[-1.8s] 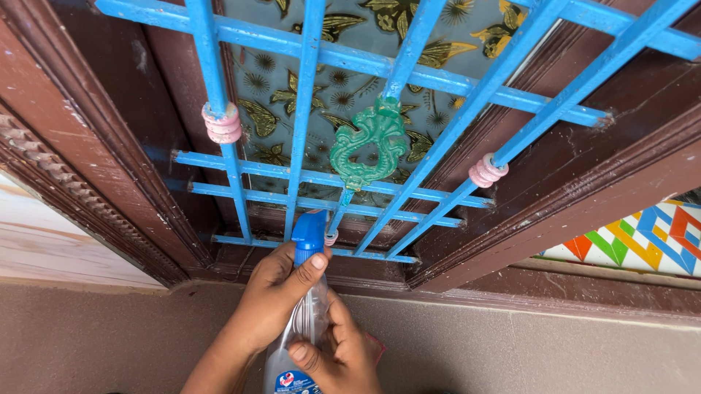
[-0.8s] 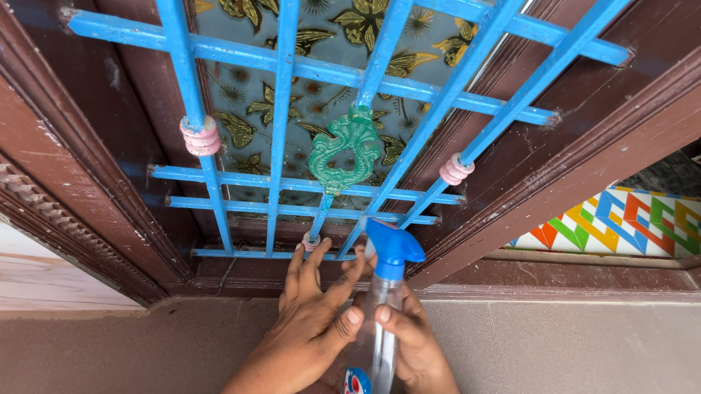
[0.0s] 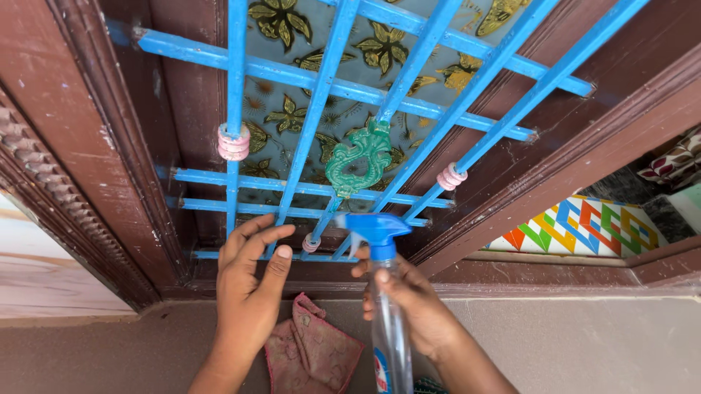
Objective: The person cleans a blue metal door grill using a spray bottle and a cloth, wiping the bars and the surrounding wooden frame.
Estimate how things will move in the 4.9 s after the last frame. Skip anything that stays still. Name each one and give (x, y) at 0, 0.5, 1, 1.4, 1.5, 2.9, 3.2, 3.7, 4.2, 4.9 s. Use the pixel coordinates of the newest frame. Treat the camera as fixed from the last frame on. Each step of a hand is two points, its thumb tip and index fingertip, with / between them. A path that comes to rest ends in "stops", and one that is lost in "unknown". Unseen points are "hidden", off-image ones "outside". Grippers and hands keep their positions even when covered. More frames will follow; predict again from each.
clear plastic spray bottle: (391, 334) (364, 332) (393, 340) (382, 338) (379, 335) (391, 308) (382, 272) (297, 322) (368, 319) (464, 313)
blue trigger spray head: (377, 231) (450, 268) (410, 226) (379, 230) (372, 227) (490, 224) (526, 239) (429, 234) (418, 211) (430, 200)
left hand: (288, 250)/(288, 230) (323, 286)/(325, 259) outside/(381, 339) outside/(367, 368) outside/(365, 378) (352, 366)/(354, 304) (313, 325)/(311, 272) (170, 381)/(162, 324) (276, 393)/(289, 316) (315, 315)/(297, 233)
right hand: (377, 273)/(361, 258) (433, 312)/(432, 252) (428, 267)/(388, 243) (398, 266)/(366, 255) (392, 262)/(360, 254) (479, 277)/(437, 228) (504, 265)/(481, 224) (428, 258)/(390, 223) (428, 245)/(384, 232) (427, 241)/(412, 245)

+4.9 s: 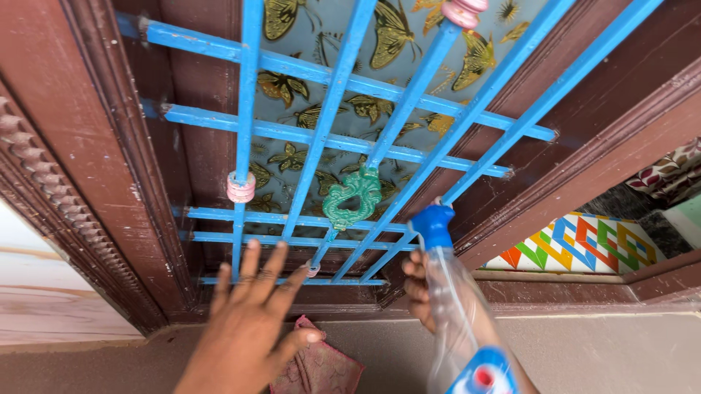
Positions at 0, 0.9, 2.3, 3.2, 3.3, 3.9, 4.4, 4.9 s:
clear plastic spray bottle: (466, 334) (414, 348) (464, 348) (505, 331) (503, 330) (427, 326) (426, 341) (390, 360)
blue trigger spray head: (433, 224) (407, 241) (418, 238) (412, 214) (411, 213) (444, 204) (431, 213) (419, 246)
left hand: (324, 336)/(308, 258) (385, 335)/(337, 261) (331, 292)/(306, 241) (333, 297)/(309, 242) (333, 297)/(310, 243) (332, 296)/(310, 243) (334, 300)/(313, 244) (341, 307)/(328, 254)
right hand: (430, 264)/(415, 267) (414, 308)/(385, 262) (430, 280)/(415, 272) (417, 237)/(417, 252) (417, 237)/(418, 249) (428, 250)/(417, 238) (425, 257)/(402, 239) (410, 288)/(383, 257)

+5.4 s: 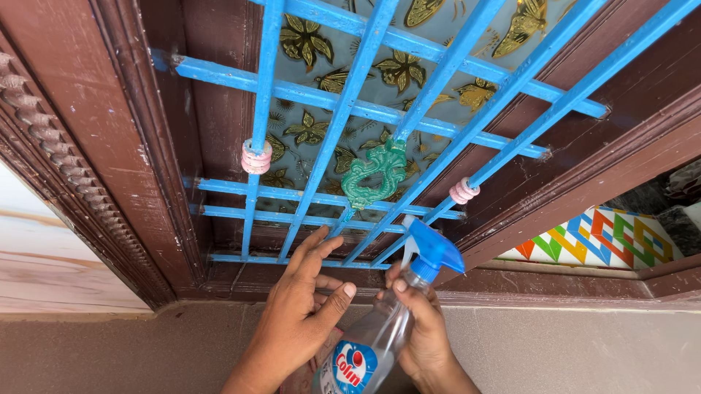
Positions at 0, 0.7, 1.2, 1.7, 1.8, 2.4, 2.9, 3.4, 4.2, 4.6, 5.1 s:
clear plastic spray bottle: (367, 348) (365, 337) (361, 340) (359, 341) (361, 342) (375, 342) (381, 343) (366, 364) (341, 368) (335, 377) (321, 378)
blue trigger spray head: (433, 248) (438, 245) (410, 263) (420, 269) (424, 268) (455, 270) (438, 260) (424, 285) (365, 296) (347, 300) (372, 295)
left hand: (351, 286)/(340, 233) (349, 284)/(338, 231) (388, 352)/(370, 266) (383, 350)/(358, 285) (379, 344)/(356, 286) (370, 322)/(354, 280) (372, 333)/(356, 290) (366, 331)/(350, 287) (355, 349)/(335, 322) (352, 364)/(334, 345) (349, 381)/(340, 322)
right hand: (399, 285)/(392, 269) (401, 274)/(402, 261) (398, 301)/(385, 266) (392, 287)/(389, 269) (395, 286)/(392, 268) (427, 277)/(423, 271) (423, 271)/(419, 264) (406, 292)/(399, 294) (358, 302)/(347, 310) (342, 310)/(329, 316) (359, 298)/(347, 309)

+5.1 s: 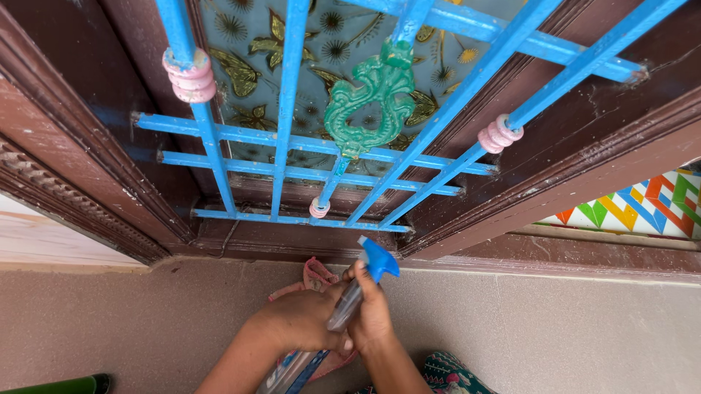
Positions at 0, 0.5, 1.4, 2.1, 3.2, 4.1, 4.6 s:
clear plastic spray bottle: (315, 345) (331, 293) (363, 301) (371, 286) (360, 288) (369, 297) (364, 287)
blue trigger spray head: (378, 258) (405, 263) (345, 239) (340, 248) (344, 236) (399, 232) (311, 216)
left hand: (344, 352)/(340, 286) (322, 316)/(337, 277) (346, 295)/(352, 238) (328, 250)/(327, 209) (360, 264)/(336, 219) (340, 246)/(340, 218) (332, 246)/(324, 209)
right hand: (362, 262)/(350, 272) (367, 277)/(381, 248) (341, 304)/(349, 267) (349, 290)/(359, 251) (341, 294)/(362, 268) (357, 289)/(365, 260) (344, 298)/(358, 262)

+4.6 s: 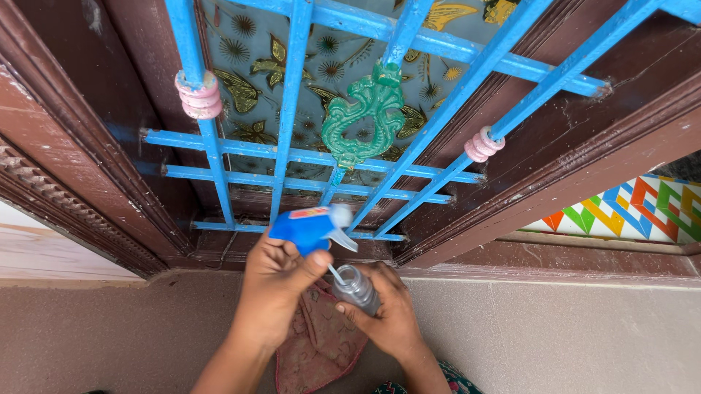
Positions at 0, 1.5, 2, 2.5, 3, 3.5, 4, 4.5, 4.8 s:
clear plastic spray bottle: (359, 295) (377, 280) (369, 270) (362, 266) (361, 266) (361, 264) (360, 262) (360, 262) (372, 283)
blue trigger spray head: (307, 227) (197, 187) (184, 186) (193, 187) (194, 186) (195, 184) (195, 184) (197, 185) (240, 198)
left hand: (328, 255)/(320, 220) (212, 206)/(197, 183) (202, 203)/(187, 179) (208, 202)/(200, 185) (208, 202)/(203, 187) (210, 203)/(204, 186) (211, 202)/(205, 185) (210, 202)/(205, 185) (250, 221)/(240, 201)
right hand: (339, 307)/(353, 271) (362, 292)/(376, 257) (352, 280)/(366, 246) (350, 280)/(362, 249) (350, 279)/(359, 245) (351, 279)/(361, 245) (352, 277)/(361, 245) (353, 277)/(364, 246) (361, 287)/(372, 259)

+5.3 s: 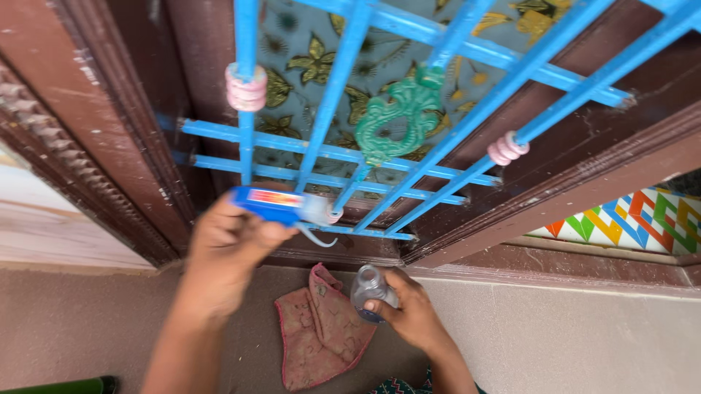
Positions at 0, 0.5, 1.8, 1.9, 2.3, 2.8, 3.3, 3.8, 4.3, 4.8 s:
clear plastic spray bottle: (372, 295) (369, 286) (371, 301) (377, 295) (386, 297) (359, 323) (367, 345) (381, 325) (357, 353) (433, 318)
blue trigger spray head: (278, 206) (205, 200) (364, 264) (360, 263) (363, 243) (363, 264) (353, 273) (353, 261) (339, 270) (493, 278)
left hand: (280, 226)/(279, 201) (205, 229)/(233, 194) (356, 293)/(344, 200) (377, 300)/(341, 194) (331, 240)/(321, 206) (375, 292)/(354, 208) (364, 292)/(356, 257) (316, 226)/(308, 197) (374, 300)/(371, 220) (374, 302)/(361, 210)
right hand: (365, 304)/(371, 274) (361, 296)/(367, 263) (366, 305)/(362, 267) (366, 303)/(364, 266) (380, 299)/(379, 261) (363, 323)/(356, 284) (373, 323)/(352, 298) (386, 313)/(371, 273) (373, 329)/(352, 300) (464, 326)/(468, 293)

